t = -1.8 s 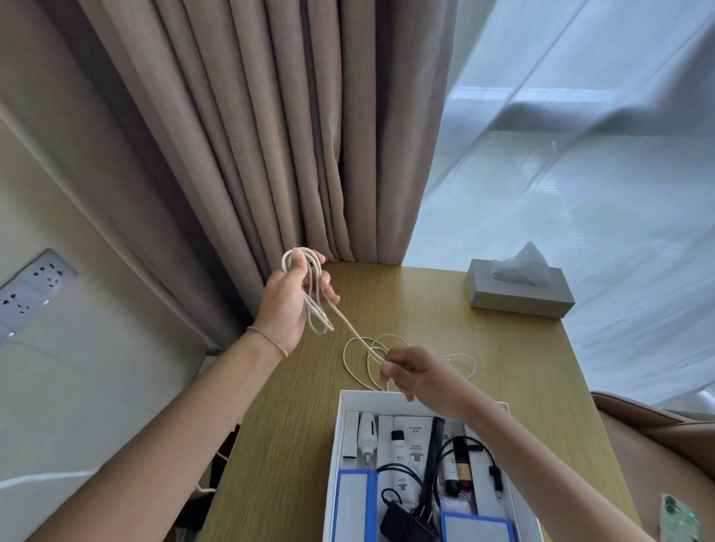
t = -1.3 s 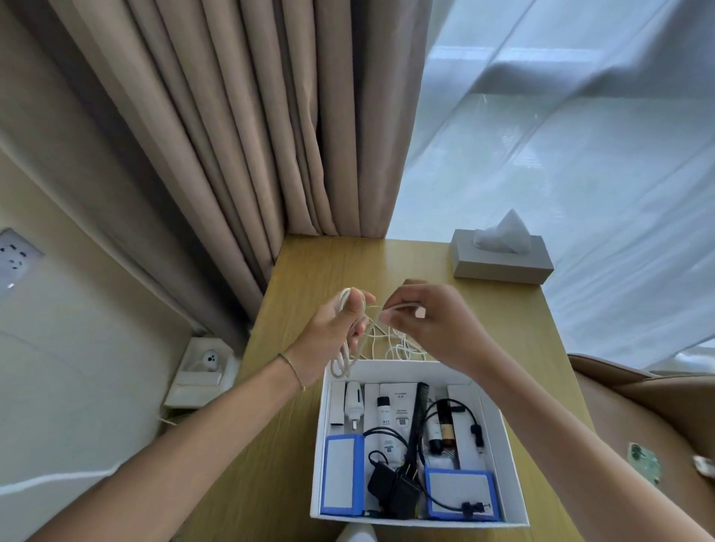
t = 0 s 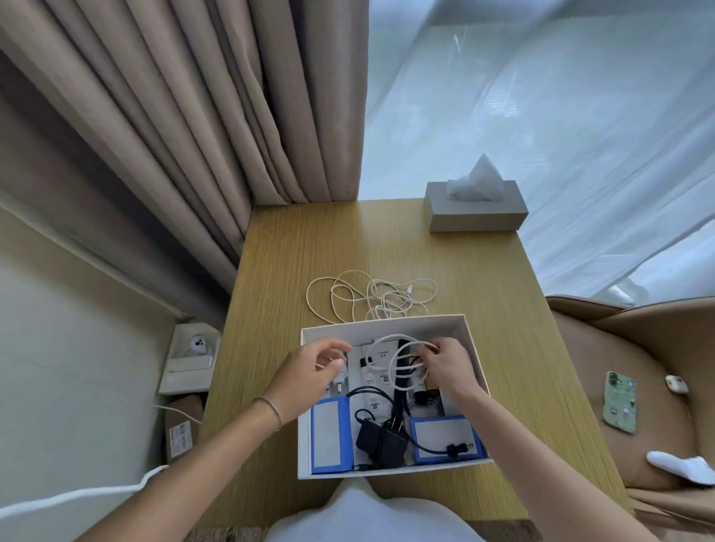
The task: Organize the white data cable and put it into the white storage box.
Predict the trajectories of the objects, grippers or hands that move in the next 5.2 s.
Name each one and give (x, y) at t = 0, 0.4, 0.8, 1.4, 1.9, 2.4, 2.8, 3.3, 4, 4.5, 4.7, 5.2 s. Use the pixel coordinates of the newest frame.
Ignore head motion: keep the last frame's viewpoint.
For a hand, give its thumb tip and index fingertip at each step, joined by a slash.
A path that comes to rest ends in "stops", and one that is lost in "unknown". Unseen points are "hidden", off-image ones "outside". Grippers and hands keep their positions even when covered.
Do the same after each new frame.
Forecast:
thick white data cable: (399, 360) (407, 360) (410, 377) stops
long white data cable: (389, 298) (389, 298) (389, 298) (389, 298) (400, 296) (403, 296) (388, 272) (344, 236) (325, 251) (284, 275) (241, 276) (334, 269)
left hand: (340, 357)/(352, 350) (348, 364)/(362, 357) (350, 354)/(363, 348) (364, 299)/(376, 299) (386, 302)/(393, 301) (405, 291)/(397, 296) (403, 245)/(401, 261) (343, 194)/(343, 166) (324, 220)/(308, 230) (258, 206)/(269, 229) (216, 200)/(232, 228) (365, 253)/(351, 303)
right hand: (417, 345)/(417, 359) (430, 364)/(425, 332) (408, 363)/(419, 299) (419, 285)/(412, 279) (428, 290)/(418, 287) (432, 282)/(421, 278) (400, 256)/(406, 223) (317, 267)/(325, 222) (324, 263)/(327, 289) (345, 325)/(353, 327) (396, 286)/(404, 305) (344, 261)/(348, 283)

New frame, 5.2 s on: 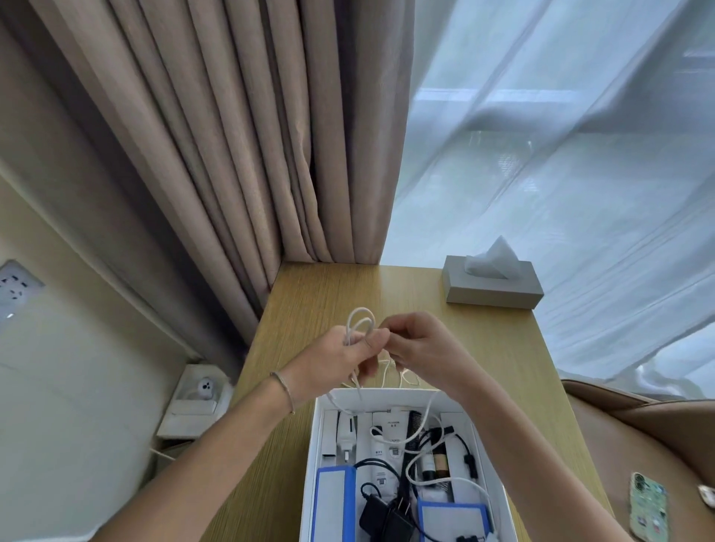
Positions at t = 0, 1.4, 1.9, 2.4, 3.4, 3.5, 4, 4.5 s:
long white data cable: (361, 341) (296, 329) (302, 321) (356, 359) (345, 352) (344, 356) (369, 403) (378, 439)
left hand: (391, 330)/(374, 375) (303, 295)/(291, 328) (317, 293)/(328, 298) (373, 356)/(372, 377) (365, 348)/(384, 346) (366, 352)/(382, 352) (384, 392)/(379, 393) (385, 431)/(397, 428)
right hand: (370, 334)/(372, 355) (424, 331)/(431, 353) (389, 350)/(389, 368) (380, 341)/(393, 364) (370, 377)/(360, 387) (368, 379)/(360, 385) (360, 467)/(380, 356) (391, 472)/(375, 444)

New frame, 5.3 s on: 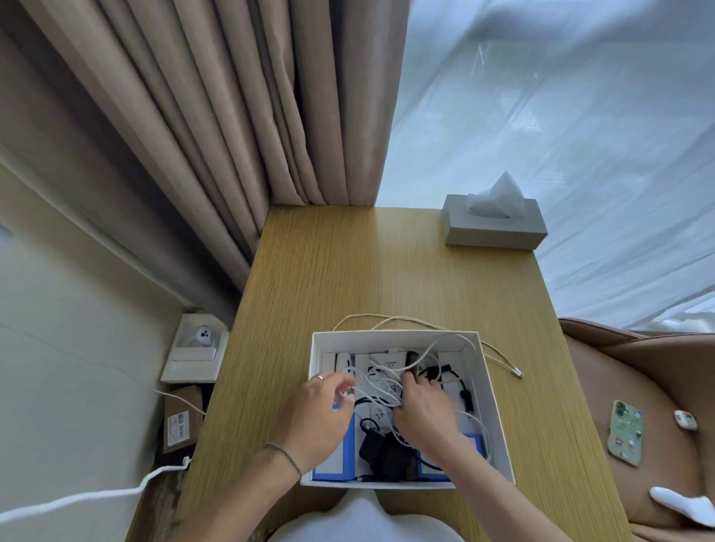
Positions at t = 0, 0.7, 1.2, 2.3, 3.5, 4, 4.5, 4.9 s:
long white data cable: (383, 388) (399, 396) stops
thin cream-white data cable: (425, 322) (425, 322) (428, 291) (446, 296) (384, 309) (391, 347) (384, 342) hidden
left hand: (349, 386)/(357, 376) (371, 302)/(378, 302) (392, 298)/(396, 301) (415, 308)/(419, 316) (324, 298)/(342, 297) (301, 364)/(312, 359) (304, 379)/(314, 372) (319, 402)/(297, 428)
right hand: (400, 404)/(404, 382) (424, 307)/(419, 304) (441, 292)/(434, 292) (451, 292)/(445, 287) (395, 333)/(394, 347) (394, 355)/(396, 355) (396, 374)/(385, 339) (483, 382)/(508, 398)

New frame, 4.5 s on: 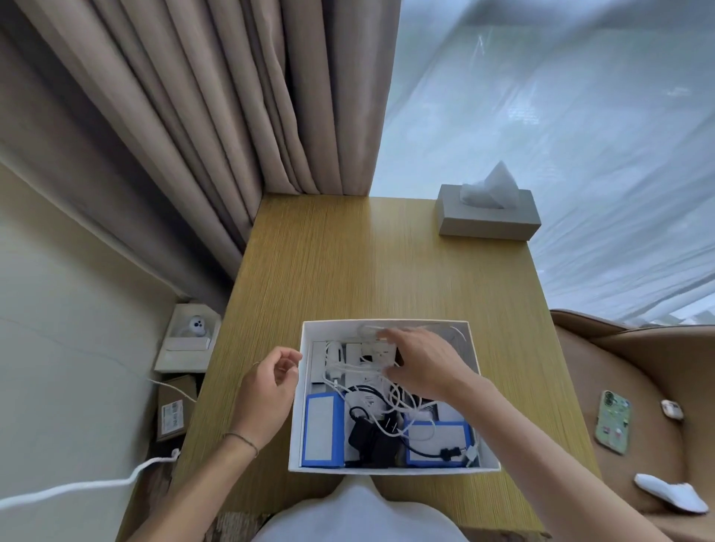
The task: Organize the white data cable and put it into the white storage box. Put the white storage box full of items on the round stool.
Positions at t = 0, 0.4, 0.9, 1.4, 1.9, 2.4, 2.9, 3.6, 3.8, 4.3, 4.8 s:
white storage box: (391, 397) (391, 397) (391, 395) (411, 395) (443, 498) outside hidden hidden hidden hidden hidden
left hand: (294, 367)/(303, 361) (309, 391)/(286, 416) (301, 392)/(289, 417) (320, 361)/(299, 381) (357, 402)/(326, 417) outside unknown
right hand: (386, 363)/(375, 328) (471, 371)/(496, 387) (483, 390)/(498, 421) (520, 425)/(532, 467) outside outside unknown

